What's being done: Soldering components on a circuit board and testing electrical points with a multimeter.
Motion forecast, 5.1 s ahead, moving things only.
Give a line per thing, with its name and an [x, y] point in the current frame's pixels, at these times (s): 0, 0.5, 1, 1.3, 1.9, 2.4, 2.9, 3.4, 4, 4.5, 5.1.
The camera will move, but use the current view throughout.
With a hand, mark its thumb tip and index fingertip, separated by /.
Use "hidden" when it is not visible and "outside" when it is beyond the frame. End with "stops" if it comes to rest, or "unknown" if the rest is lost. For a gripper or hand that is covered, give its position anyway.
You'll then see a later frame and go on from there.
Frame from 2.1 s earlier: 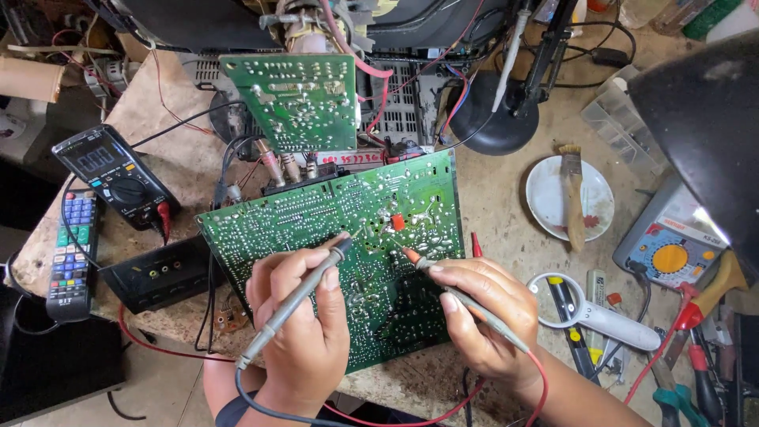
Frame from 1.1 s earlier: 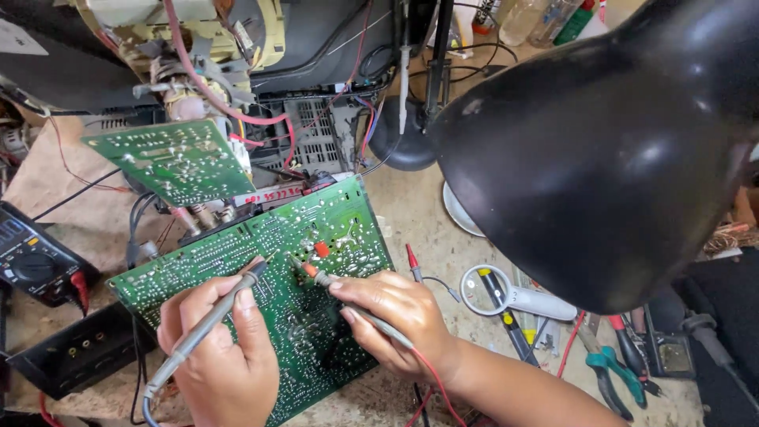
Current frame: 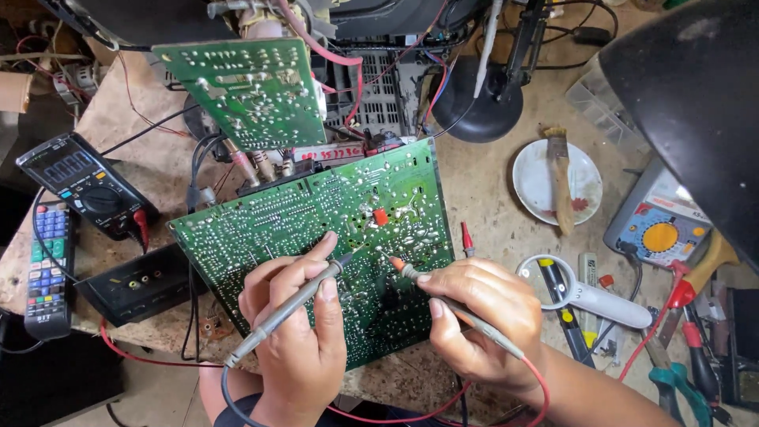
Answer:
grey multimeter probe with black tip and lead: [288, 308] [296, 305] [307, 302] [314, 297] [319, 295] [321, 293] [320, 295] [323, 293] [322, 294] [304, 299] [290, 304]
grey multimeter probe with red tip and lead: [458, 308] [464, 305] [481, 297] [476, 290] [473, 293] [475, 293] [467, 297] [458, 307] stops
left hand: [328, 282]/[325, 270] [336, 284]/[335, 264] [346, 280]/[337, 256] [354, 275]/[347, 256] [356, 272]/[351, 253] [355, 270]/[349, 253] [355, 269]/[351, 255] [358, 269]/[354, 255] [356, 270]/[353, 254] [340, 272]/[338, 262] [329, 277]/[327, 269]
right hand: [434, 301]/[422, 286] [443, 296]/[432, 284] [458, 283]/[446, 273] [454, 275]/[443, 271] [451, 279]/[441, 275] [454, 281]/[442, 273] [448, 285]/[438, 276] [439, 292]/[430, 280] stops

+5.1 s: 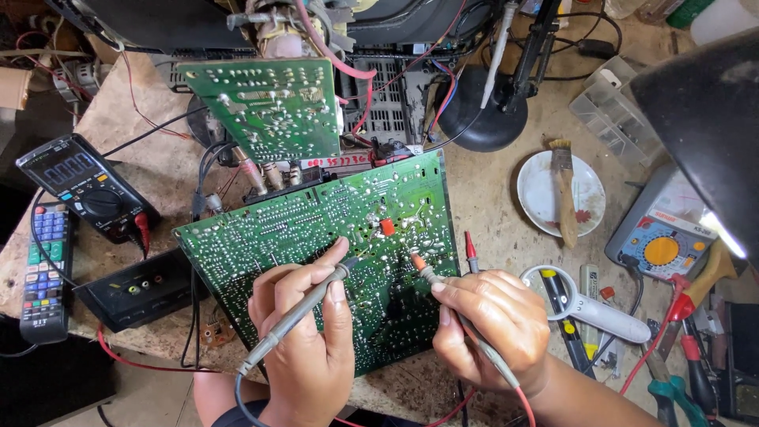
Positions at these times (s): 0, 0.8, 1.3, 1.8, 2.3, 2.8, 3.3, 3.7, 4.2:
grey multimeter probe with black tip and lead: [296, 314] [303, 313] [303, 310] [305, 309] [305, 312] [305, 311] [301, 311] [298, 317] [277, 318]
left hand: [336, 287]/[333, 279] [337, 288]/[336, 274] [340, 283]/[336, 268] [340, 283]/[339, 266] [338, 287]/[337, 271] [338, 284]/[338, 267] [338, 286]/[336, 274] [335, 295]/[334, 293] [315, 288]/[308, 284]

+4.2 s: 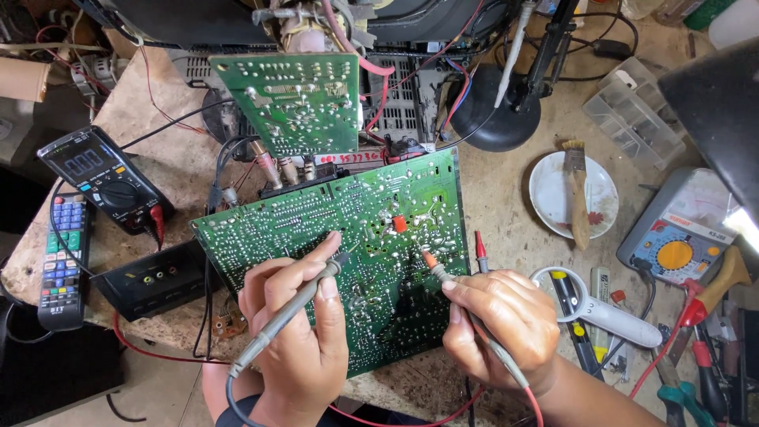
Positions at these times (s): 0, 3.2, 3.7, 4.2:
grey multimeter probe with black tip and lead: [287, 312] [232, 306] stops
left hand: [328, 282]/[320, 278] [95, 381]/[71, 371] [69, 322]/[25, 312] outside

